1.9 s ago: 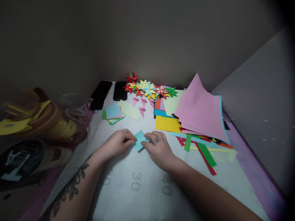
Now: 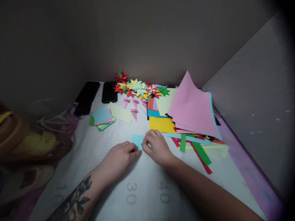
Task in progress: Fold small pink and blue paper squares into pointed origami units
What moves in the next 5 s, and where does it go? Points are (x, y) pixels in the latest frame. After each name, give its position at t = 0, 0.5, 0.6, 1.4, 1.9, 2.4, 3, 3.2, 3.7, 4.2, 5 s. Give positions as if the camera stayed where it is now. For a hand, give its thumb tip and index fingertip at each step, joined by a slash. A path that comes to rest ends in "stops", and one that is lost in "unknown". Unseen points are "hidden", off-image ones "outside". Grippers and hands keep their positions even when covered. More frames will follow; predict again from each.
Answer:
light blue origami paper: (138, 141) (140, 142) (140, 142) (137, 141) (138, 141) (138, 141) (137, 141) (137, 141) (137, 142) (145, 156) (139, 136)
left hand: (137, 155)/(139, 155) (135, 157)/(138, 157) (135, 156)/(140, 156) (132, 147)/(132, 150) (132, 144)/(132, 147) (132, 144)/(132, 147) (132, 144)/(130, 146) (128, 144)/(130, 143) (126, 144)/(129, 144) (128, 139)/(130, 139) (134, 143)/(135, 139)
right hand: (145, 142)/(145, 146) (153, 142)/(148, 143) (151, 149)/(143, 150) (148, 154)/(137, 156) (147, 153)/(137, 153) (147, 153)/(138, 154) (145, 155)/(135, 153) (144, 155)/(132, 149) (152, 153)/(143, 155) (151, 150)/(149, 151) (142, 147)/(136, 145)

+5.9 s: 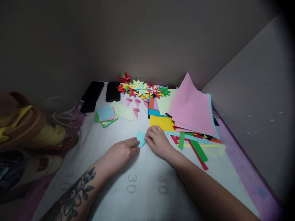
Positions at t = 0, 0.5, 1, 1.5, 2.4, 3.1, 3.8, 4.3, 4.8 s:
left hand: (136, 151)/(140, 152) (137, 151)/(144, 150) (137, 152)/(141, 151) (136, 154)/(140, 153) (136, 155)/(138, 154) (127, 138)/(128, 129) (133, 142)/(135, 143) (137, 138)/(137, 140) (137, 138)/(137, 138)
right hand: (146, 136)/(146, 140) (145, 136)/(146, 139) (146, 136)/(146, 138) (155, 128)/(155, 124) (150, 148)/(141, 147) (151, 146)/(140, 144) (146, 147)/(137, 147) (149, 147)/(138, 147) (149, 148)/(139, 149)

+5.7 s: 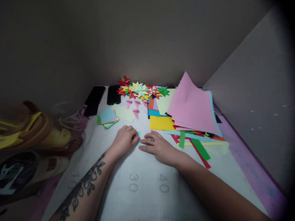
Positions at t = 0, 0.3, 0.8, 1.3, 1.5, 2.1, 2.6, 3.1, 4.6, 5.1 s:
light blue origami paper: (139, 137) (139, 137) (136, 138) (137, 138) (138, 138) (139, 136) (138, 141) (138, 143) (138, 137) (139, 140)
left hand: (138, 137)/(137, 139) (137, 136)/(135, 137) (126, 129)/(125, 127) (134, 138)/(135, 134) (134, 139)/(136, 137) (140, 138)/(134, 136) (143, 144)/(141, 138) (135, 142)/(134, 144) (142, 141)/(136, 137) (143, 143)/(142, 142)
right hand: (149, 148)/(138, 149) (149, 147)/(138, 149) (149, 148)/(139, 149) (149, 150)/(140, 152) (150, 147)/(142, 148) (148, 141)/(149, 146) (146, 145)/(148, 149) (150, 140)/(148, 140) (147, 142)/(145, 142) (147, 141)/(148, 140)

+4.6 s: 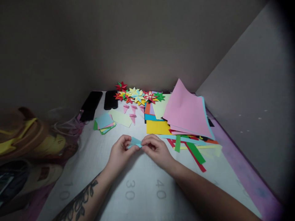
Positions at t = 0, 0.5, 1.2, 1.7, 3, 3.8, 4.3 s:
light blue origami paper: (135, 142) (136, 145) (132, 145) (133, 146) (144, 140) (144, 140) (146, 139)
left hand: (139, 146)/(133, 142) (140, 148)/(139, 147) (136, 144)/(136, 146) (138, 148)/(134, 145) (138, 146)/(140, 148) (139, 148)/(136, 149) (142, 149)/(136, 148)

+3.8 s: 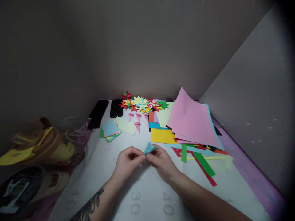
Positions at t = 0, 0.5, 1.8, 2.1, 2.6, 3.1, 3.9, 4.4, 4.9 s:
light blue origami paper: (149, 149) (152, 147) (149, 148) (151, 147) (147, 147) (146, 157) (146, 154) stops
left hand: (145, 156)/(141, 157) (148, 157)/(142, 157) (145, 154)/(144, 159) (146, 157)/(146, 161) (143, 154)/(141, 147) (143, 156)/(141, 152) (142, 158)/(146, 153) (142, 157)/(145, 155) (141, 157)/(143, 158)
right hand: (146, 155)/(149, 154) (148, 151)/(150, 153) (146, 153)/(147, 155) (149, 150)/(151, 155) (148, 150)/(150, 152) (151, 150)/(153, 149) (150, 155)/(149, 153) stops

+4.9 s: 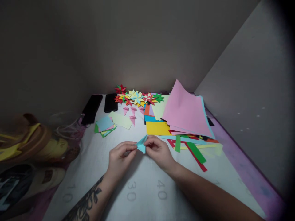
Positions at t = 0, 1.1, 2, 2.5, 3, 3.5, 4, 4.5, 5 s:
light blue origami paper: (142, 145) (140, 150) (139, 144) (141, 145) (141, 142) (139, 144) (137, 149) (141, 150) (141, 151)
left hand: (136, 150)/(137, 150) (141, 150)/(139, 148) (135, 143)/(135, 141) (137, 145)/(137, 141) (133, 142)/(133, 141) (137, 147)/(138, 146) (137, 150)/(137, 146) (140, 150)/(139, 148) (138, 150)/(139, 149)
right hand: (146, 148)/(145, 147) (144, 147)/(148, 145) (143, 150)/(138, 142) (145, 144)/(141, 141) (147, 135)/(143, 140) (144, 138)/(143, 142) (141, 145)/(139, 145) (144, 147)/(143, 146) (144, 148)/(144, 150)

